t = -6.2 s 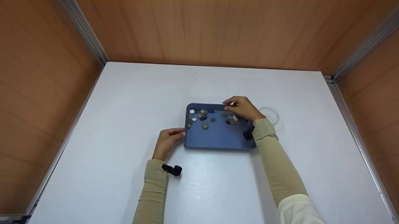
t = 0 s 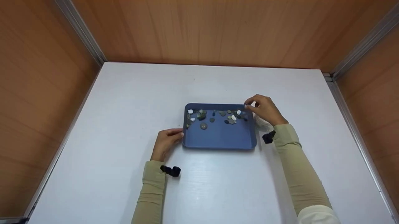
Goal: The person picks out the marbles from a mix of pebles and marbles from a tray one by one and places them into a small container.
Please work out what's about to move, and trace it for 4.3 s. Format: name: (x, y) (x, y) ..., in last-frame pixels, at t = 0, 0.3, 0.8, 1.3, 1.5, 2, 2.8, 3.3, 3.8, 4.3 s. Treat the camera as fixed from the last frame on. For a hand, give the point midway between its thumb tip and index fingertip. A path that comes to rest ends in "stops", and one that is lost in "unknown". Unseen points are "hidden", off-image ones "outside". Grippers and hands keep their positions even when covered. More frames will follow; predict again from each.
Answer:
blue marble: (245, 106) (251, 106) (258, 107) (264, 107) (266, 107) (268, 108) (262, 115) stops
right hand: (243, 107) (248, 108) (256, 108) (261, 108) (263, 108) (265, 109) (265, 110) (261, 107) (254, 105) (245, 104)

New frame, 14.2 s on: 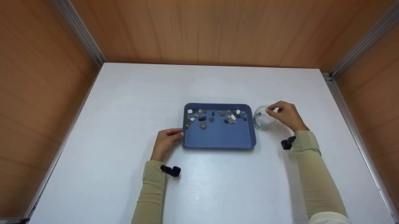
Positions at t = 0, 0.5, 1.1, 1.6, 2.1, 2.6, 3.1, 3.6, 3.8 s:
right hand: (264, 111) (267, 112) (270, 110) (268, 110) (262, 107) (252, 105) (242, 104) (233, 104) (228, 104)

